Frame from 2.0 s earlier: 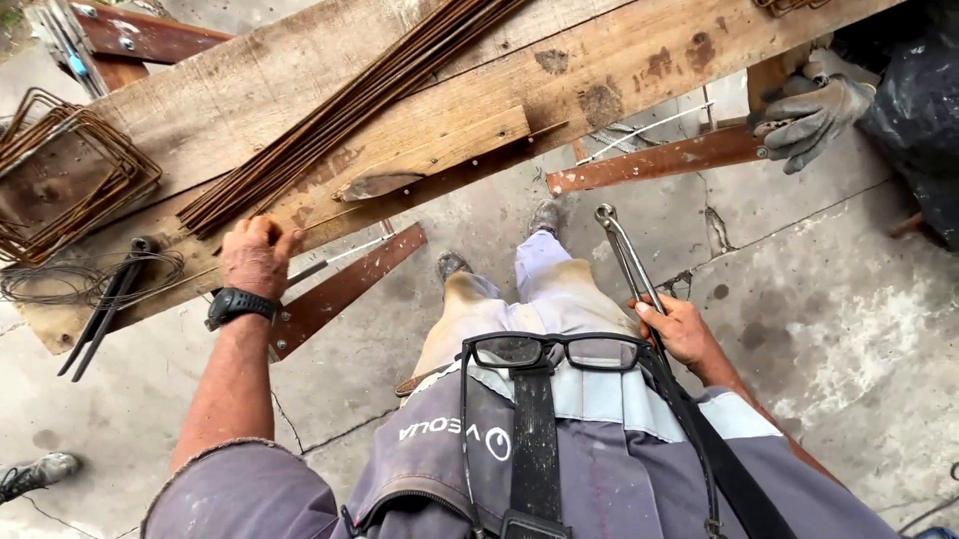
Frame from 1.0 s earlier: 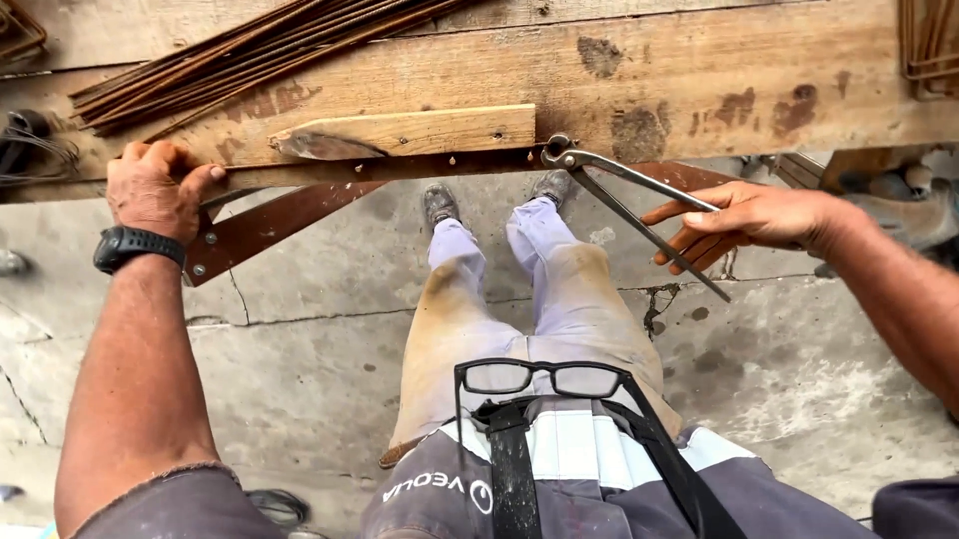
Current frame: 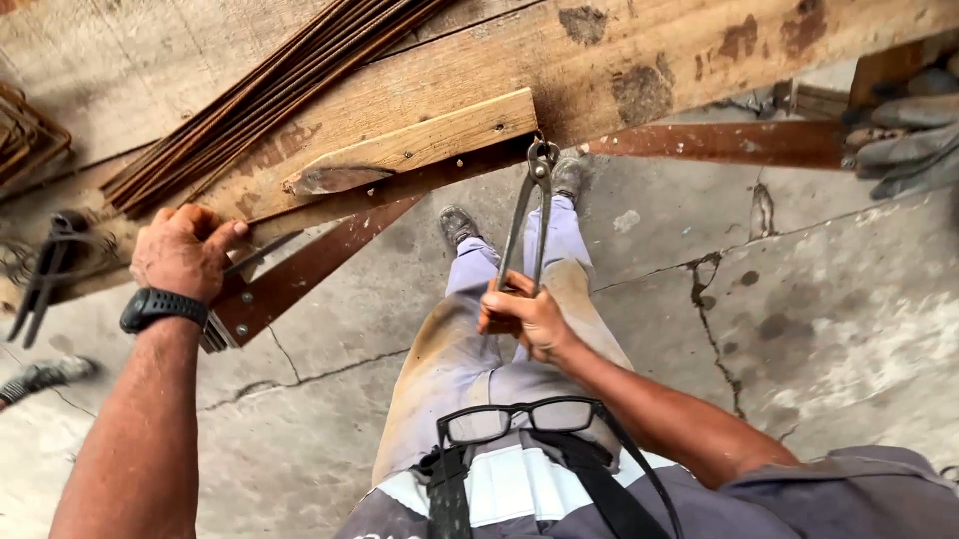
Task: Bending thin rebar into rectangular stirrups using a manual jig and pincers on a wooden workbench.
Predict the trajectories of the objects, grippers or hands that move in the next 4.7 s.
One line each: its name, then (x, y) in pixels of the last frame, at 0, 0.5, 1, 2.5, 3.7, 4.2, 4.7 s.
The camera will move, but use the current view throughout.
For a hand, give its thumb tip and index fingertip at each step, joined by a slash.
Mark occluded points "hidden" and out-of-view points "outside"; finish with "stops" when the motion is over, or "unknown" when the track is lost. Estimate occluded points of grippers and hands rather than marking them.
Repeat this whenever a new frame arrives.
long steel pincers: (527, 222) (510, 227) (608, 228) (585, 80) (668, 159) (655, 152) (629, 182)
thin rusty rebar rod: (300, 210) (301, 205) (246, 193) (565, 148) (638, 103) (630, 107) (635, 136)
left hand: (241, 225)/(219, 228) (243, 222)/(216, 226) (235, 211)/(235, 213) (360, 194)/(365, 202) (373, 189)/(379, 211) stops
right hand: (485, 301)/(492, 295) (460, 287)/(466, 278) (573, 311)/(557, 278) (640, 137)/(656, 147) (720, 186)/(685, 182) (706, 163)/(680, 183) (660, 263)/(674, 247)

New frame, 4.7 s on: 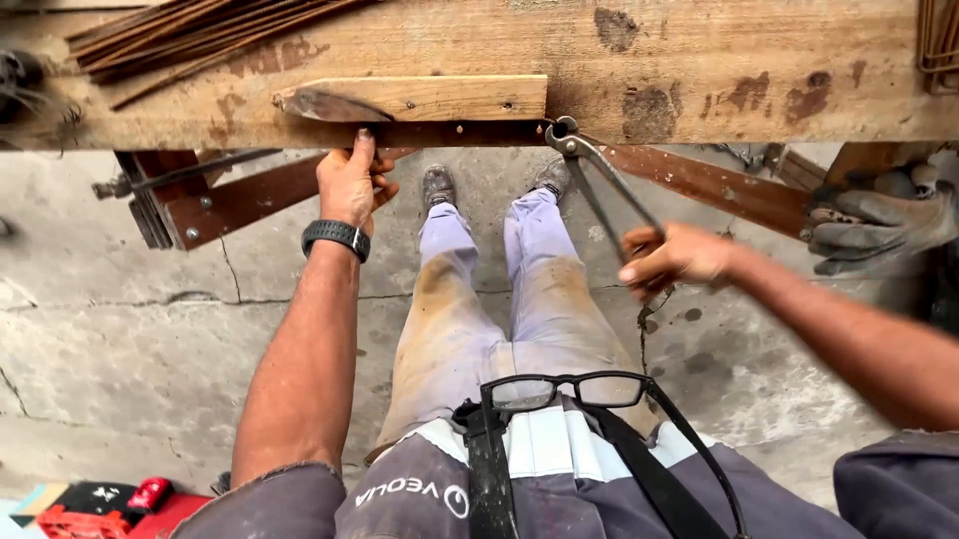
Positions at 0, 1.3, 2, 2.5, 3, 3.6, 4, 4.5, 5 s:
long steel pincers: (611, 195) (493, 205) (497, 202) (498, 202) (577, 234) (582, 219) (590, 217) (584, 245) (599, 254)
thin rusty rebar rod: (629, 153) (536, 181) (538, 188) (536, 187) (536, 184) (550, 190) (550, 189) (544, 192) (542, 195)
right hand: (618, 277)/(634, 266) (429, 248)/(439, 240) (447, 235)/(435, 241) (458, 238)/(439, 240) (529, 279)/(538, 277) (554, 265)/(554, 267) (558, 265)/(561, 266) (539, 268)/(544, 268) (545, 282)/(552, 280)

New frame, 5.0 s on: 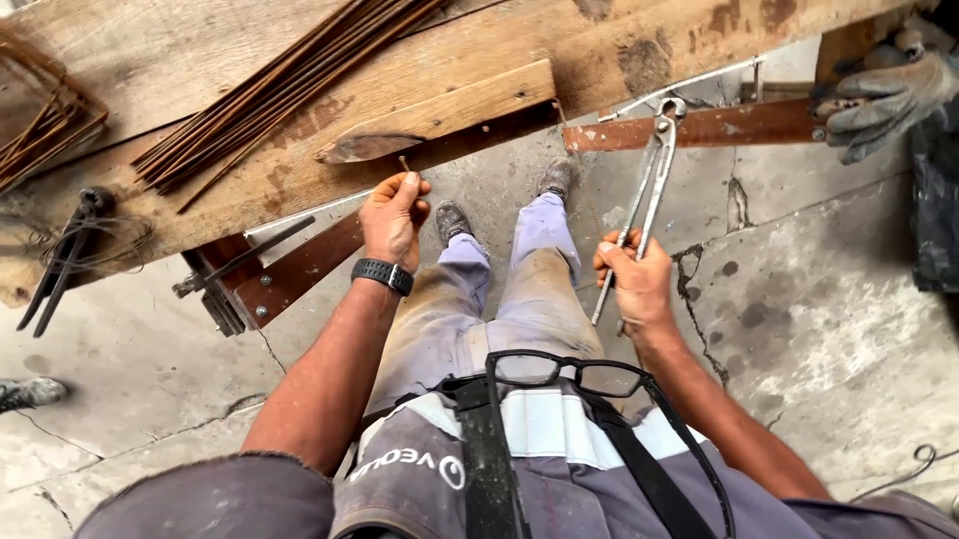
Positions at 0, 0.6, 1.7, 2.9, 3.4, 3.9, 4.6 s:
long steel pincers: (646, 199) (688, 159) (609, 32) (656, 115) (652, 128) (575, 201) (524, 194)
thin rusty rebar rod: (577, 165) (566, 96) (543, 108) (539, 108) (537, 110) stops
left hand: (413, 173)/(411, 175) (395, 206)/(397, 198) (485, 176)/(503, 193) (475, 136)/(505, 154) stops
right hand: (604, 243)/(610, 240) (656, 233)/(663, 226) (631, 78)/(648, 76) (703, 117)/(674, 137) (716, 172)/(728, 182) (569, 292)/(563, 280) (476, 275)/(479, 265)

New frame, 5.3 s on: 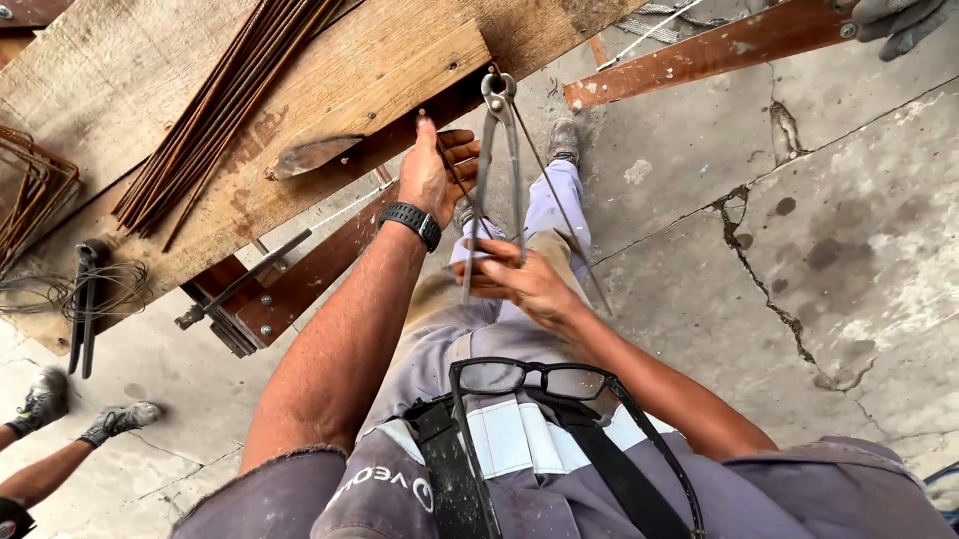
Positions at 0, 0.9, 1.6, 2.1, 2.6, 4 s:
long steel pincers: (498, 177) (570, 131) (580, 108) (524, 30) outside (632, 57)
thin rusty rebar rod: (482, 75) (487, 73) (481, 70) (344, 8) (404, 134) (430, 148)
left hand: (419, 117)/(471, 134) (429, 127)/(472, 169) (443, 131)/(463, 157) (380, 131)/(374, 119) (338, 194)/(375, 226) (347, 163)/(378, 189)
right hand: (484, 265)/(473, 243) (554, 202)/(558, 207) (567, 208)/(575, 198) (552, 175)/(550, 138) (541, 62)/(537, 54) (705, 81)/(672, 92)

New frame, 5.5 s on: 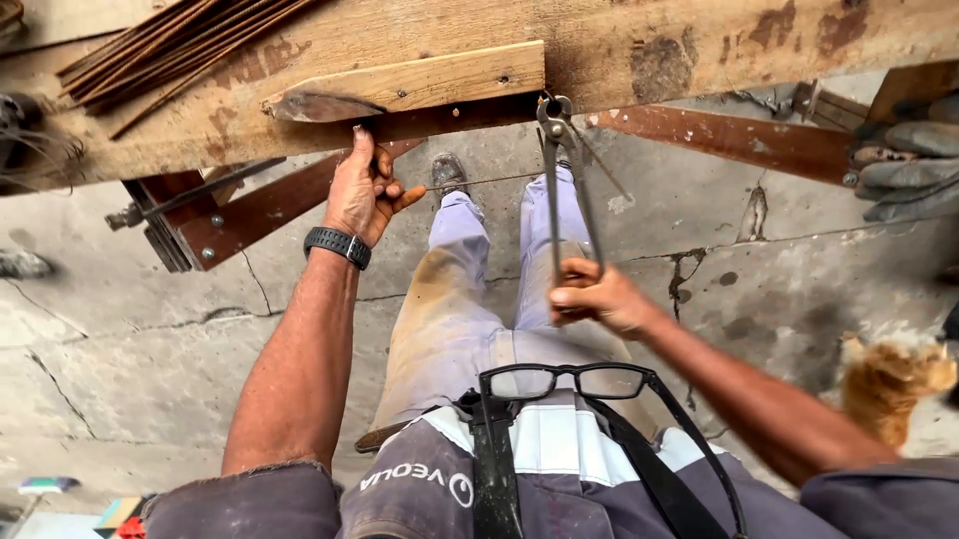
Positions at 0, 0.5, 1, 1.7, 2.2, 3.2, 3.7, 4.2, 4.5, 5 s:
long steel pincers: (569, 195) (515, 193) (496, 186) (539, 198) (558, 196) (620, 127) (601, 121) (571, 131) (594, 125) (560, 104)
thin rusty rebar rod: (457, 147) (463, 146) (456, 145) (456, 144) (460, 150) (458, 146) (465, 151) (459, 205) (484, 210) (501, 209)
left hand: (358, 126)/(386, 170) (356, 126)/(385, 170) (355, 124)/(384, 168) (353, 125)/(386, 169) (353, 126)/(386, 169) (350, 125)/(382, 157) (351, 130)/(372, 159) (417, 177)/(430, 201) (445, 188)/(445, 226) (469, 142)/(485, 159)
right hand: (553, 297)/(553, 278) (460, 278)/(466, 267) (425, 257)/(431, 249) (513, 273)/(509, 280) (546, 270)/(551, 284) (579, 177)/(578, 176) (547, 153)/(553, 159) (554, 203)/(550, 187) (580, 192)/(582, 196) (575, 165)/(580, 168)

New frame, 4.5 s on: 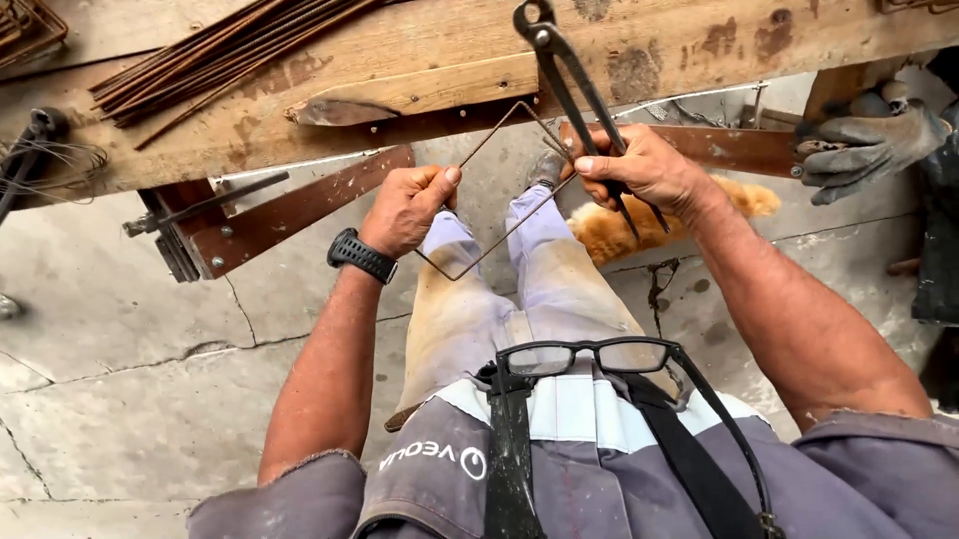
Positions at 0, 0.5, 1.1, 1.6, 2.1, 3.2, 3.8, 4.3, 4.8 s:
long steel pincers: (584, 108) (554, 93) (538, 51) (539, 50) (651, 94) (616, 155) (526, 192) (568, 191) (598, 175)
thin rusty rebar rod: (491, 189) (505, 189) (510, 183) (511, 183) (509, 175) (508, 177) (505, 168) (510, 176) (510, 175)
left hand: (456, 172)/(456, 207) (475, 131)/(489, 147) (461, 127)/(481, 148) (460, 127)/(476, 152) (463, 124)/(481, 148) stops
right hand: (576, 166)/(577, 171) (570, 145)/(574, 148) (561, 96)/(569, 83) (551, 98)/(564, 78) (668, 115)/(660, 125) (628, 204)/(641, 201) (488, 226)/(491, 227) (563, 210)/(545, 230) (588, 207)/(601, 227)

